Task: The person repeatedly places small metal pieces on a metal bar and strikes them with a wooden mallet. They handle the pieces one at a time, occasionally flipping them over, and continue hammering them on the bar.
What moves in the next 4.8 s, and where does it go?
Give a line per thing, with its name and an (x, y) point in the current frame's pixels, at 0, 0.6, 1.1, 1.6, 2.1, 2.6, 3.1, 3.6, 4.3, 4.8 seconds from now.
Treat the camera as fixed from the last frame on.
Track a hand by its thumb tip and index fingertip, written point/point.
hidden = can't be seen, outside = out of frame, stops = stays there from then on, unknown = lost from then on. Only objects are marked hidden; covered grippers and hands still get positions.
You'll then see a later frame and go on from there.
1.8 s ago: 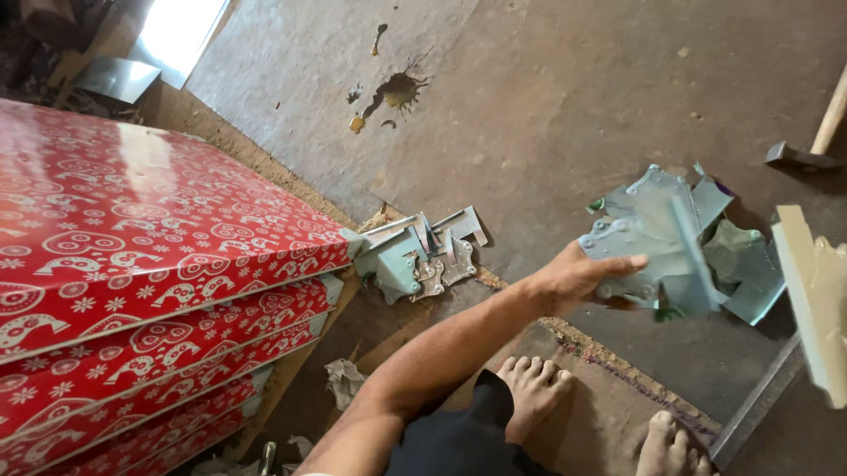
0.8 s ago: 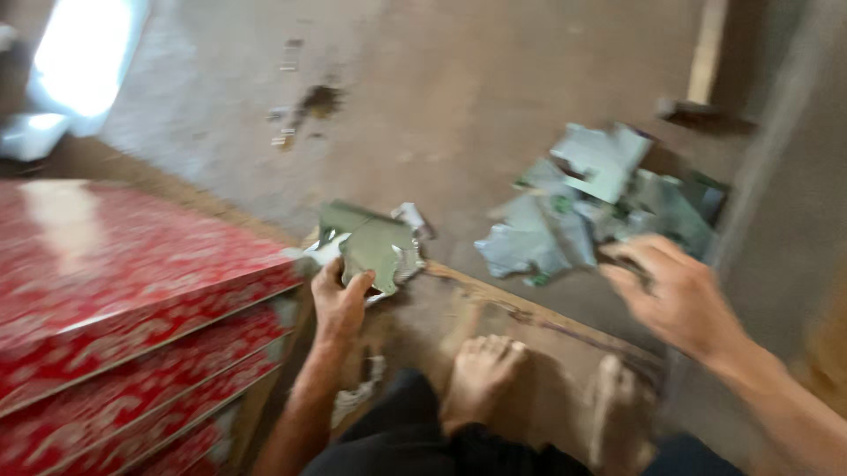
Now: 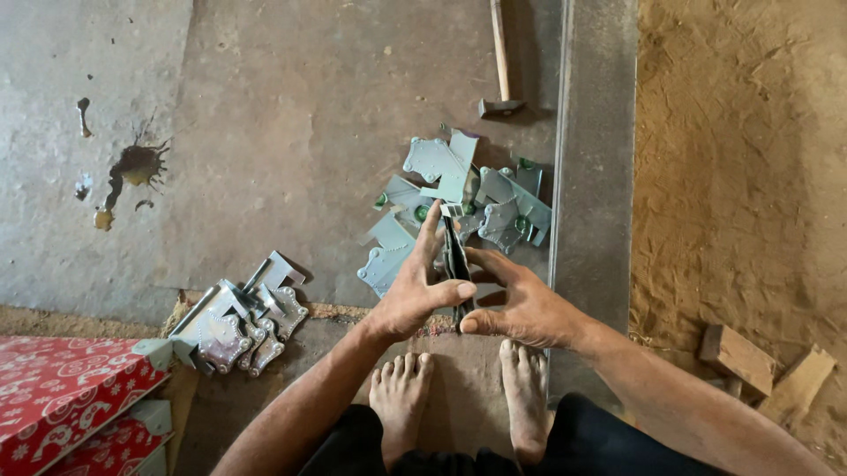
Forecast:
stack of greenish metal plates: (455, 262) (394, 242) (407, 241) (455, 254) (388, 238) (432, 272) (358, 261) (408, 224) (424, 199) (424, 199)
stack of embossed metal plates: (212, 328) (212, 328) (212, 328) (212, 328) (212, 328) (212, 328) (212, 328) (212, 328) (223, 322) (388, 267)
left hand: (471, 289)/(432, 198) (392, 262)/(368, 202) (414, 252)/(383, 196) (478, 293)/(438, 198) (419, 257)/(360, 191) (470, 306)/(442, 218) (359, 255)/(399, 213) (425, 252)/(405, 236) (212, 294)/(213, 288) (349, 229)/(385, 226)
right hand: (470, 329)/(459, 251) (531, 209)/(541, 197) (607, 186)/(654, 144) (466, 326)/(462, 253) (534, 226)/(539, 191) (462, 336)/(459, 259) (538, 225)/(531, 227) (531, 255)/(524, 236) (546, 245)/(543, 226) (459, 284)/(441, 263)

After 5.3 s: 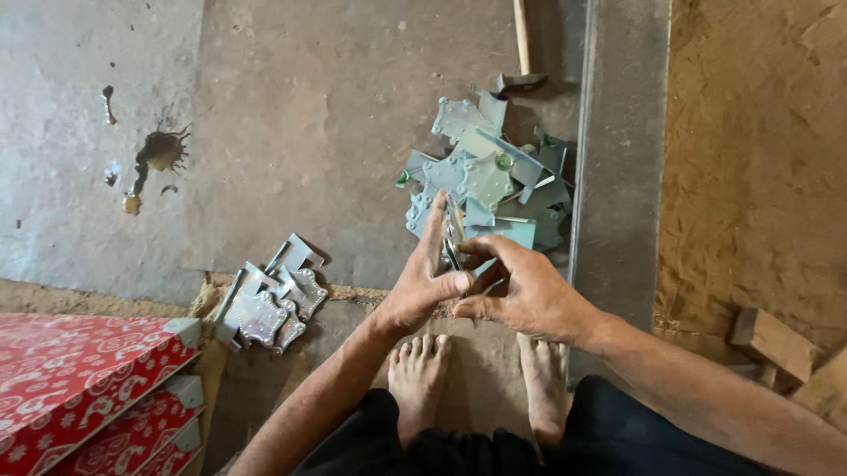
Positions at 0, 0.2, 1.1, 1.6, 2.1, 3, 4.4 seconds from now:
stack of embossed metal plates: (453, 241) (453, 246) (382, 219) (444, 240) (445, 244) (406, 191) hidden
left hand: (470, 279)/(439, 190) (468, 284)/(444, 194) (396, 238)/(349, 168) (456, 296)/(440, 190) (467, 291)/(439, 183) (437, 225)/(390, 149) (348, 245)/(312, 213)
right hand: (458, 313)/(459, 249) (468, 312)/(465, 248) (520, 215)/(525, 185) (460, 305)/(457, 257) (463, 317)/(456, 244) (573, 205)/(556, 200) (555, 240)/(562, 218)

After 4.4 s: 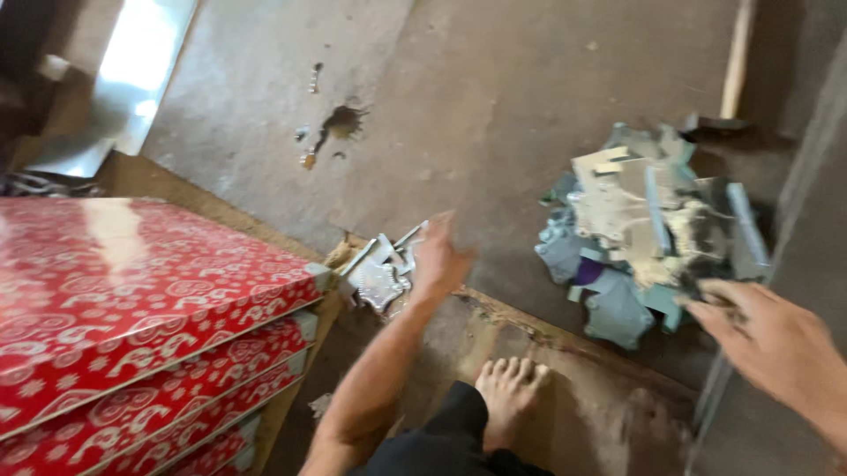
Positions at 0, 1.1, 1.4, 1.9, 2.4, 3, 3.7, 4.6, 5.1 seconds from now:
stack of silver metal plates: (377, 278) (582, 259) (582, 285) (581, 280) (534, 277) (601, 282) (593, 232) (586, 281) (600, 293)
left hand: (464, 245)/(442, 206) (568, 285)/(539, 209) (584, 339)/(569, 228) (583, 337)/(573, 224) (532, 298)/(539, 211) (603, 327)/(565, 218) (599, 249)/(554, 185) (599, 345)/(581, 217) (591, 324)/(579, 219)
right hand: (695, 310)/(711, 289) (592, 313)/(594, 293) (558, 354)/(580, 288) (568, 356)/(582, 288) (685, 289)/(685, 270) (587, 352)/(604, 306) (724, 270)/(716, 253) (598, 327)/(593, 287) (636, 303)/(616, 310)

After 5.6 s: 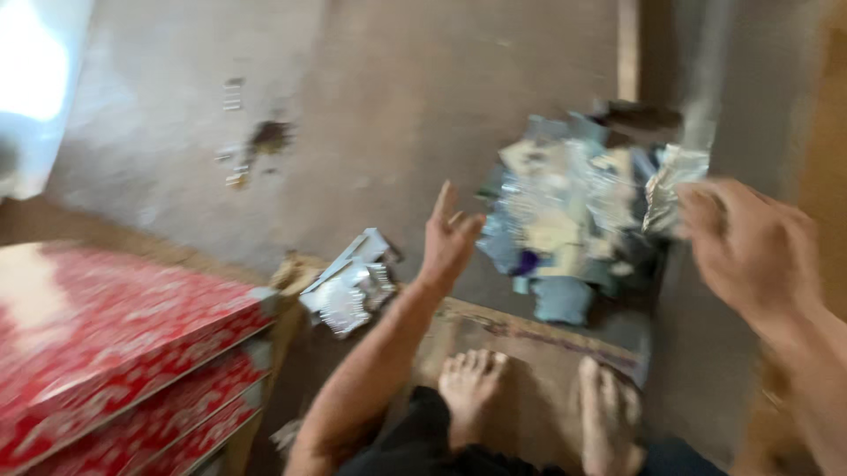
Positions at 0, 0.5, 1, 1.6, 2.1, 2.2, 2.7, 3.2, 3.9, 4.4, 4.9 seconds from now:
thin stack of silver metal plates: (344, 294) (350, 284) (406, 250) (526, 260) (524, 262) (492, 249) (529, 230) (529, 230) hidden hidden hidden
pair of nested metal plates: hidden hidden hidden (365, 269) (365, 269) (365, 269) (362, 264) (355, 247) (511, 280) (509, 277) (413, 226)
T-shaped embossed metal plate: (675, 188) (568, 83) stops
left hand: (476, 222)/(449, 182) (365, 332)/(346, 288) (376, 261)/(383, 251) (538, 283)/(489, 199) (517, 299)/(504, 199) (469, 270)/(489, 191) (406, 279)/(374, 233) (344, 260)/(344, 256) (504, 287)/(461, 224) (515, 321)/(488, 218) (393, 233)/(390, 218)
right hand: (691, 206)/(692, 200) (612, 265)/(607, 260) (575, 273)/(573, 249) (524, 325)/(537, 250) (551, 309)/(548, 254) (600, 262)/(578, 248) (623, 283)/(630, 261) (606, 276)/(607, 261) (514, 318)/(526, 274) (530, 337)/(522, 285) (624, 255)/(627, 225)

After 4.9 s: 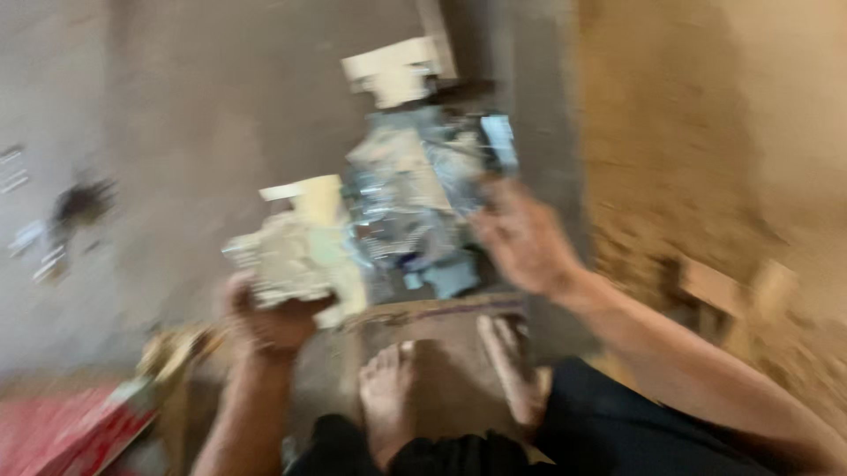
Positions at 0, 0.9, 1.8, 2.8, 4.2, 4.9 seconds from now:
wooden mallet: (708, 303) (722, 321) (589, 257) (572, 228) (562, 193) (589, 216)
pair of nested metal plates: (294, 251) (219, 265) (494, 220) (503, 223) (496, 227) (496, 226)
left hand: (271, 265)/(266, 251) (244, 260)/(243, 251) (479, 217)/(466, 236) (491, 221)/(477, 237) (481, 225)/(474, 244) (480, 224)/(466, 239)
right hand: (483, 213)/(478, 186) (657, 367)/(670, 357) (606, 369)/(619, 366) (575, 334)/(591, 342) (573, 300)/(592, 306) (586, 330)/(604, 337)

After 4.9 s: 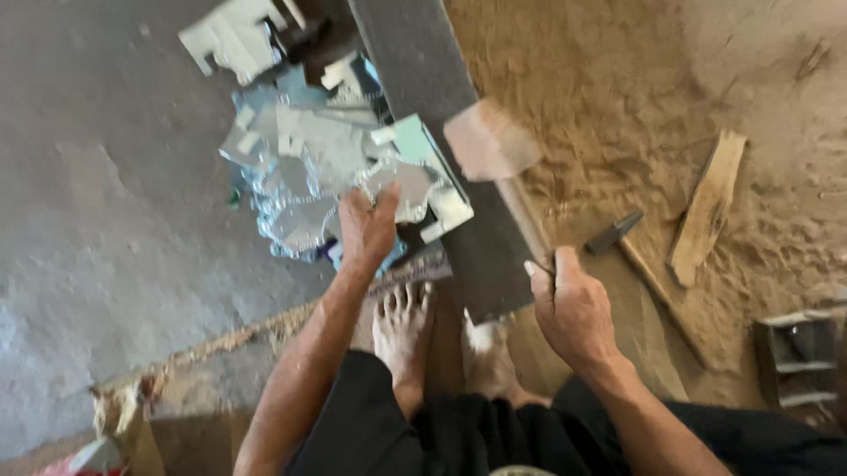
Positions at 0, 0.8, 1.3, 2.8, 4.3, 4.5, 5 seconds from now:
wooden mallet: (494, 149) (486, 194) (478, 150) (473, 129) (714, 179) (765, 239) (521, 184)
pair of nested metal plates: (414, 182) (406, 180) (422, 178) (417, 183) (260, 267) stops
embossed silver metal plate: hidden hidden hidden hidden (358, 159) (352, 163) (393, 187)
left hand: (396, 185)/(389, 205) (398, 186)/(396, 196) (407, 180)/(403, 193) (399, 189)/(382, 220) (343, 186)/(308, 197) (345, 180)/(317, 196) (351, 189)/(348, 185)
right hand: (529, 270)/(550, 272) (532, 296)/(551, 295) (513, 262)/(533, 260) (512, 248)/(531, 248) (590, 257)/(579, 261) (573, 217)/(571, 212) (553, 293)/(563, 293)

